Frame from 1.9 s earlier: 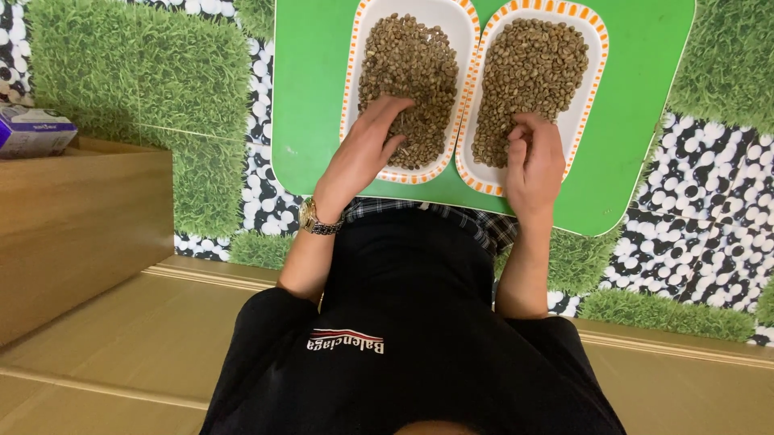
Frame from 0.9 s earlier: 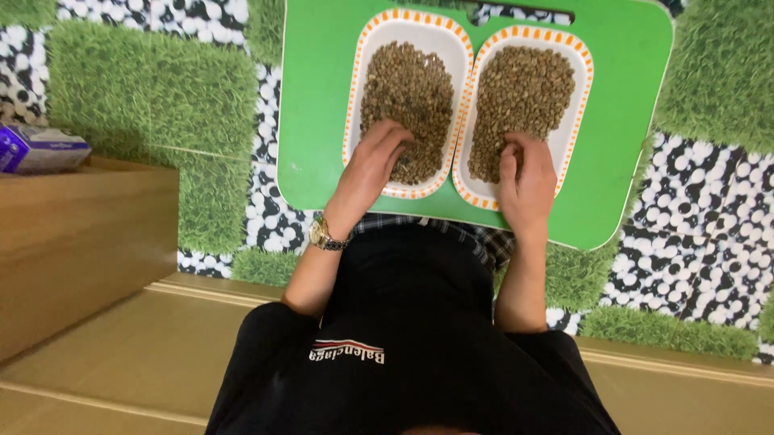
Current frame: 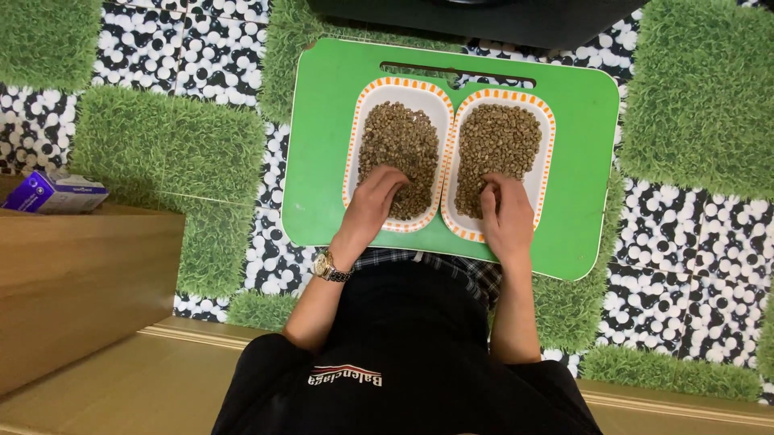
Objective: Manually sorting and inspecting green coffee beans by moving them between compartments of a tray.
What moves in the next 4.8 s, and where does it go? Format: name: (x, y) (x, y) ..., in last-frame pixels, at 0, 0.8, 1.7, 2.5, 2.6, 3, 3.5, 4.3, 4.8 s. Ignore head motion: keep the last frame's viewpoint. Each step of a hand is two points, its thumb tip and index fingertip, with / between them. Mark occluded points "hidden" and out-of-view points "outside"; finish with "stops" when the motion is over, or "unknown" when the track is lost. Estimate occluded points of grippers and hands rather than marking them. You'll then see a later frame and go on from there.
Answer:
left hand: (399, 182)/(411, 181) (474, 203)/(495, 201) (486, 211)/(492, 203) (414, 192)/(405, 153) (412, 193)/(403, 152) (406, 187)/(406, 159) (404, 177)/(411, 171) (405, 176)/(408, 175) (410, 181)/(408, 179)
right hand: (487, 192)/(486, 179) (504, 197)/(488, 178) (504, 199)/(489, 178) (498, 197)/(485, 180) stops

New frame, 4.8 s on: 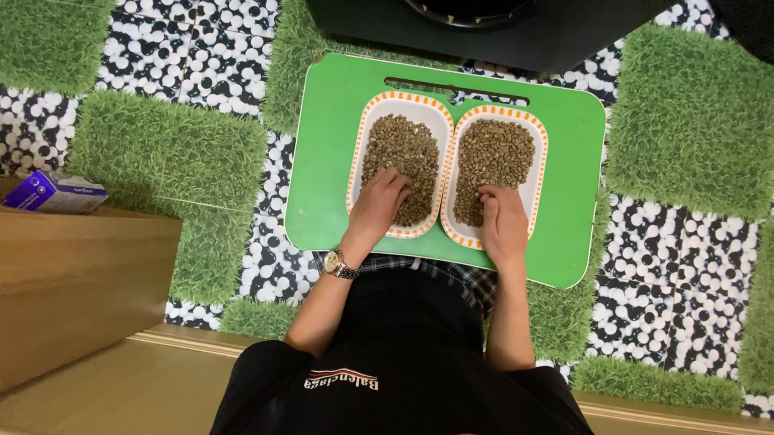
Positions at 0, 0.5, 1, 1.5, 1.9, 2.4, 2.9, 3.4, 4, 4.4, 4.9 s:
left hand: (411, 187)/(409, 185) (414, 188)/(407, 190) (412, 191)/(409, 192) (411, 189)/(409, 189) (407, 189)/(407, 189) (405, 191)/(405, 190) (406, 189)/(415, 188) (472, 213)/(487, 212) (286, 155)/(268, 151) (304, 166)/(297, 176) (297, 164)/(294, 172)
right hand: (492, 199)/(478, 192) (489, 197)/(477, 194) (485, 196)/(477, 192) (478, 199)/(480, 194) (408, 186)/(408, 183) (410, 192)/(410, 187) (470, 202)/(477, 202) (485, 195)/(484, 195) (584, 218)/(601, 219) (572, 222)/(578, 227) (577, 226)/(585, 228)

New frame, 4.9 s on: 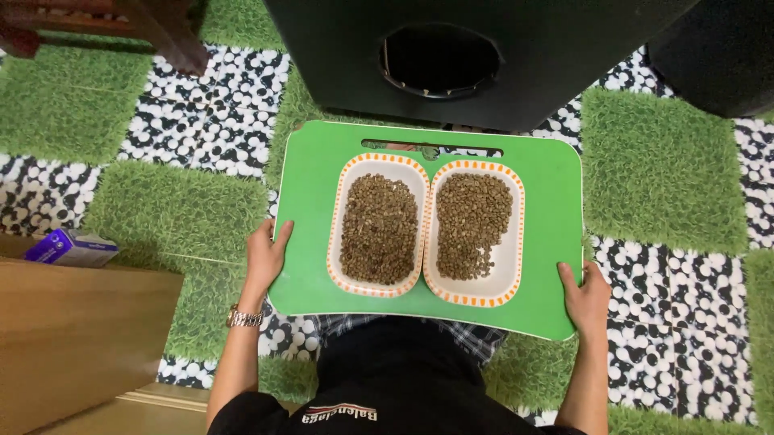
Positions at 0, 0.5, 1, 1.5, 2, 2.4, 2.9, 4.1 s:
white orange-rimmed tray of coffee beans: (474, 233) (486, 235) (492, 233) (471, 231) (472, 227) stops
left hand: (286, 223)/(284, 231) (292, 229)/(290, 228) (295, 223)/(292, 228) (285, 227)/(282, 234) (290, 225)/(286, 233) (292, 220)/(286, 234) (380, 241)/(364, 226) (375, 233)/(375, 229)
right hand: (560, 265)/(570, 266) (577, 271)/(586, 267) (578, 273)/(584, 271) (557, 258)/(568, 262) (556, 253)/(566, 260) (558, 254)/(573, 259) (390, 255)/(392, 228) (381, 240)/(383, 236)

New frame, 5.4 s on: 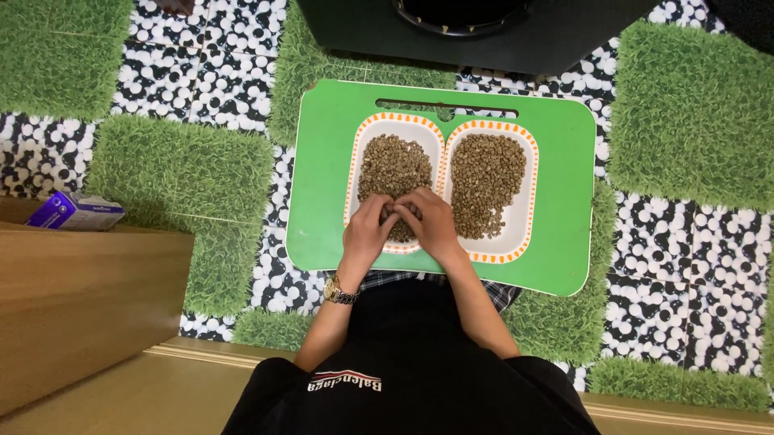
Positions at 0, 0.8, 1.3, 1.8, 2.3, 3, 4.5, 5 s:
left hand: (397, 216)/(391, 204) (397, 212)/(395, 208) (395, 209)/(397, 204) (394, 207)/(396, 202) (392, 207)/(396, 203) (391, 206)/(394, 201) (391, 208)/(397, 205) (461, 214)/(464, 211)
right hand: (396, 207)/(397, 204) (399, 208)/(398, 200) (401, 206)/(399, 200) (402, 204)/(397, 200) (403, 204)/(397, 199) (401, 205)/(397, 200) (476, 210)/(475, 210) (475, 212)/(474, 211)

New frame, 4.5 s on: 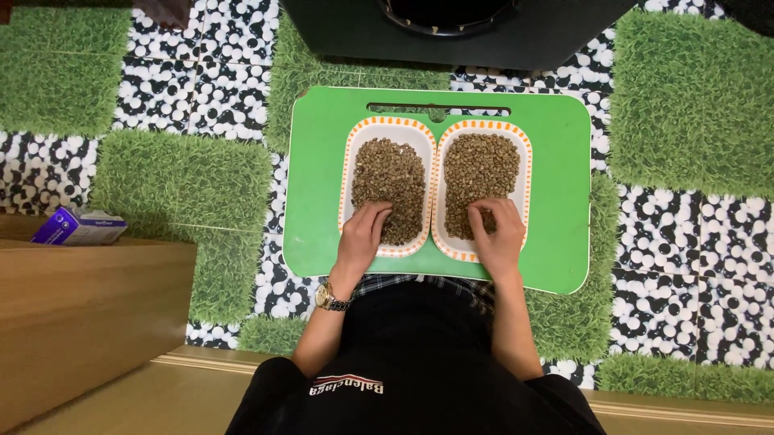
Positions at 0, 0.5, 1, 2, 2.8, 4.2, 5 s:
left hand: (387, 209)/(393, 206) (457, 212)/(459, 210) (480, 216)/(471, 215) (409, 214)/(392, 196) (412, 212)/(408, 204) (403, 211)/(407, 208) (401, 211)/(406, 206)
right hand: (473, 208)/(472, 208) (471, 210)/(470, 209) (490, 207)/(483, 202) (486, 204)/(479, 197) (485, 203)/(478, 197) (480, 207)/(471, 204) (473, 209)/(470, 206)

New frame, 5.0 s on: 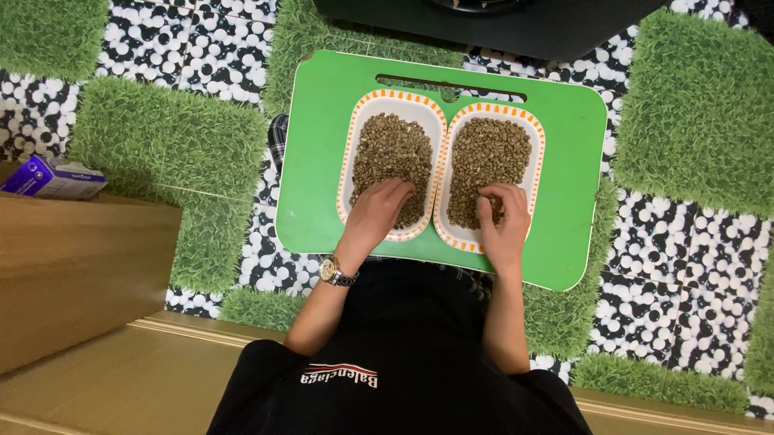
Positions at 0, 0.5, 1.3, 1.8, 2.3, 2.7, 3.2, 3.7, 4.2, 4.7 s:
left hand: (408, 192)/(414, 187) (408, 196)/(415, 188) (407, 197)/(413, 190) (412, 200)/(424, 192) (443, 207)/(451, 197) (452, 207)/(463, 195) (468, 211)/(477, 201) (485, 219)/(482, 208) (428, 208)/(424, 183) (417, 195)/(419, 184)
right hand: (482, 197)/(479, 193) (424, 198)/(427, 191) (448, 204)/(454, 203) (444, 207)/(448, 204) (449, 209)/(451, 205) (455, 209)/(460, 207) (483, 200)/(486, 203) (489, 202)/(494, 205) (483, 203)/(493, 207) (481, 204)/(489, 207)

